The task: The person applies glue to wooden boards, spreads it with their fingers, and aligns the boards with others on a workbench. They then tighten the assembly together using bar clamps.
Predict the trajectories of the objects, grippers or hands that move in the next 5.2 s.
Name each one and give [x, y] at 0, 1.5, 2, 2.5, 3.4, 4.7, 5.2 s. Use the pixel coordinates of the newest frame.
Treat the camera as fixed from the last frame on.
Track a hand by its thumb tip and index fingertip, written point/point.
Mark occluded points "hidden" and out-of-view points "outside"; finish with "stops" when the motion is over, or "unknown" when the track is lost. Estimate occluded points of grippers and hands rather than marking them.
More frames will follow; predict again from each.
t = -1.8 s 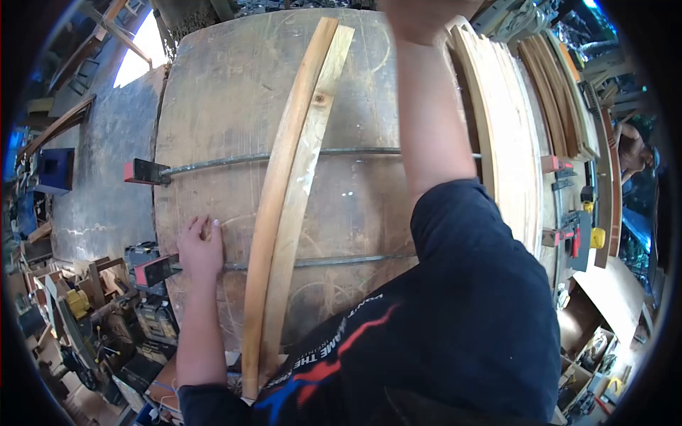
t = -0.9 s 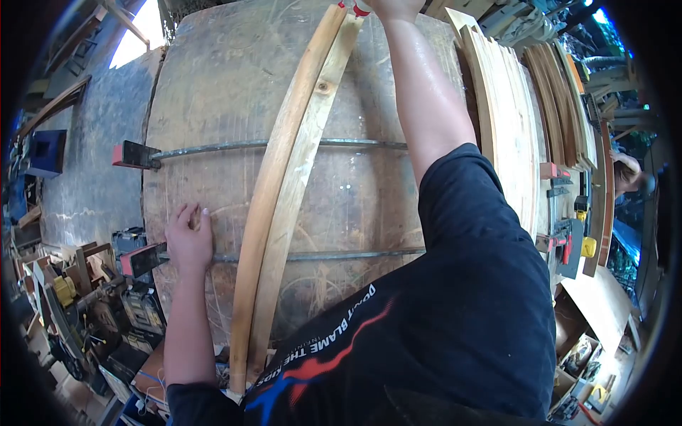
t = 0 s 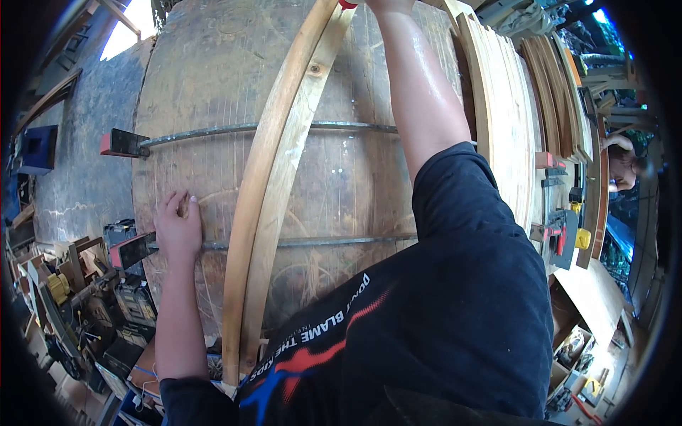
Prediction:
glue bottle with red cap: [348, 3] hidden hidden hidden [287, 192] [290, 196] [276, 255]

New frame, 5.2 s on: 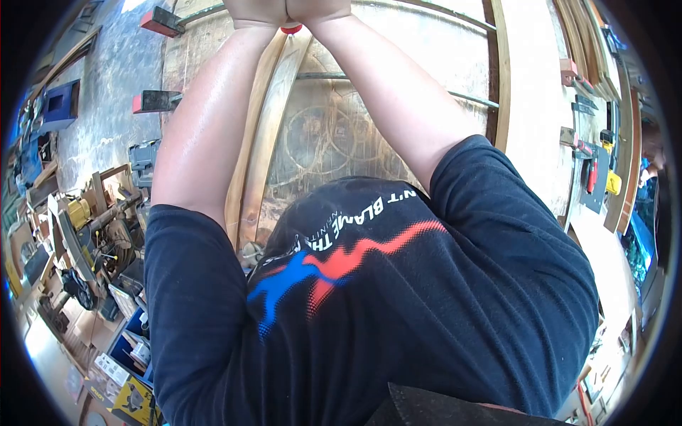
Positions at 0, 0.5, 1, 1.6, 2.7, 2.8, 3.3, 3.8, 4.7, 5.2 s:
glue bottle with red cap: [290, 20] [275, 57] [256, 108] [239, 186] [224, 219] [222, 221] [210, 219] [155, 167] [176, 149] [176, 160]
left hand: outside [254, 3]/outside [220, 69]/[183, 67] [199, 199]/[167, 209] [183, 282]/[201, 235] [181, 289]/[197, 239] [198, 299]/[187, 245] [154, 172]/[144, 158] [201, 208]/[196, 196] [225, 247]/[245, 235]
right hand: outside outside [206, 96]/[224, 48] [192, 227]/[197, 182] [208, 289]/[199, 252] [205, 289]/[194, 249] [202, 274]/[191, 204] [335, 138]/[330, 111] [345, 238]/[356, 216] [337, 301]/[347, 272]

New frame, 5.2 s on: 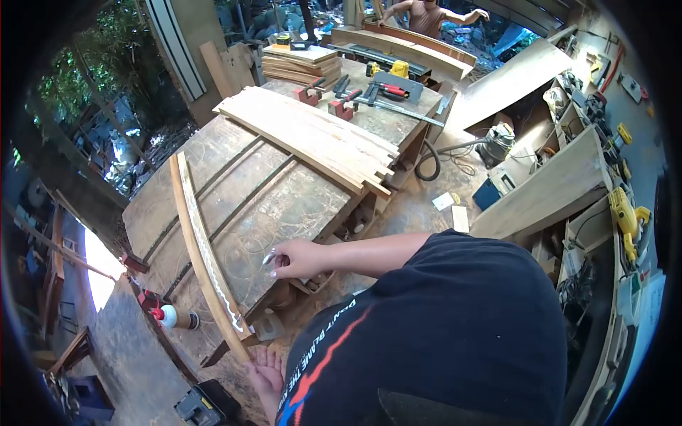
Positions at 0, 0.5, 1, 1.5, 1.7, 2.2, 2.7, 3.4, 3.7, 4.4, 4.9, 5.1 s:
pale wooden board with knot: [204, 247] [204, 247] [207, 252] [214, 235] [216, 233] [249, 228] [253, 220] [254, 224] stops
left hand: [242, 362]/[254, 349] [238, 363]/[242, 344] [238, 363]/[245, 341] [252, 320]/[256, 306] [261, 309]/[263, 297] [290, 314]/[294, 301] [289, 301]/[297, 280] [282, 316]/[297, 282] [282, 316]/[295, 282] [280, 317]/[299, 283] [283, 313]/[301, 281] [286, 307]/[301, 283]
right hand: [275, 277]/[272, 264] [367, 224]/[360, 214] [402, 201]/[394, 194] [378, 209]/[368, 202] [373, 209]/[363, 202] [376, 217]/[366, 209] [332, 295]/[301, 281] [338, 306]/[310, 299] [336, 304]/[307, 298] [349, 298]/[321, 291] [345, 296]/[316, 289] [323, 286]/[296, 270]

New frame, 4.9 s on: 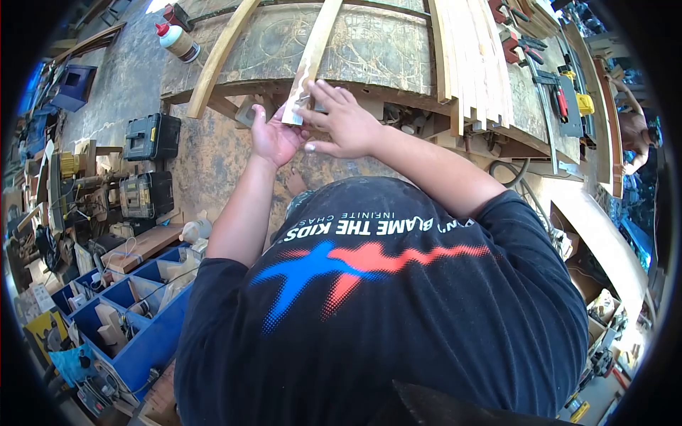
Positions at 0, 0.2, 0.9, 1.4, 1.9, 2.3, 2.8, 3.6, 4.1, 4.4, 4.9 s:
pale wooden board with knot: [325, 21] [323, 24] [326, 19] [328, 13] [301, 24] [293, 32] [294, 29] [293, 37] [298, 27] stops
left hand: [253, 106]/[298, 97] [263, 105]/[298, 98] [283, 103]/[304, 100] [277, 99]/[295, 98] [257, 102]/[277, 99] [254, 106]/[274, 104] [247, 106]/[266, 106] [245, 108]/[266, 107] [243, 108]/[264, 107] [242, 111]/[262, 110] [236, 117]/[254, 115]
right hand: [311, 149]/[297, 114] [307, 120]/[304, 82] [315, 131]/[302, 95] [317, 123]/[305, 86] [288, 101]/[280, 68] [275, 124]/[260, 94] [276, 123]/[271, 93] [272, 101]/[273, 72] [275, 109]/[269, 81] [293, 50]/[301, 28] [295, 55]/[298, 33]

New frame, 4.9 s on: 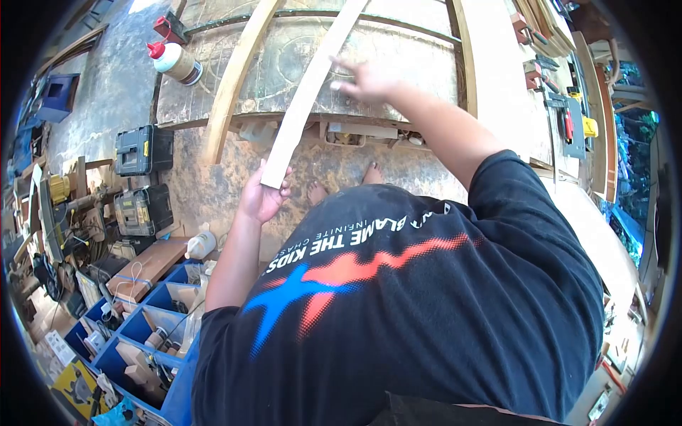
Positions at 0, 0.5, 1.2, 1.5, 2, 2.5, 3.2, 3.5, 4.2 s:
pale wooden board with knot: [328, 51] [325, 51] [315, 64] [314, 64] [312, 66] [313, 80] [318, 49] [319, 42] [318, 59]
left hand: [260, 161]/[281, 158] [255, 165]/[275, 162] [256, 163]/[276, 159] [253, 157]/[276, 152] [251, 155]/[277, 148] [255, 159]/[283, 158] [243, 157]/[266, 151] [238, 156]/[262, 153] [249, 165]/[272, 165]
right hand: [330, 93]/[329, 61] [324, 111]/[328, 74] [321, 120]/[329, 92] [303, 168]/[314, 99] [323, 187]/[318, 108] [310, 112]/[278, 66] [318, 79]/[324, 37] [312, 104]/[303, 65] [334, 95]/[315, 60]

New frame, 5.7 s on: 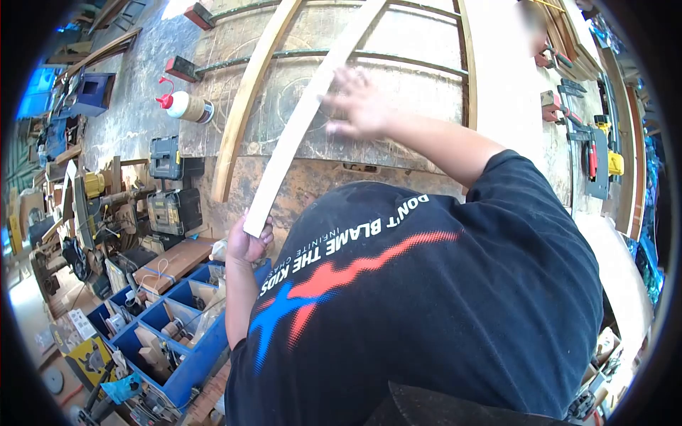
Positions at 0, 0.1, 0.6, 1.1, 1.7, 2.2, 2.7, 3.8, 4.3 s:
pale wooden board with knot: [321, 84] [321, 83] [328, 68] [325, 79] [324, 77] [330, 66] [328, 68] [332, 66] [340, 55]
right hand: [331, 112]/[328, 79] [333, 110]/[332, 78] [334, 90]/[334, 59] [330, 103]/[320, 74] [329, 111]/[317, 81] [342, 77]/[343, 48] [343, 88]/[342, 52] [343, 61]/[334, 36] [356, 36]/[360, 17]

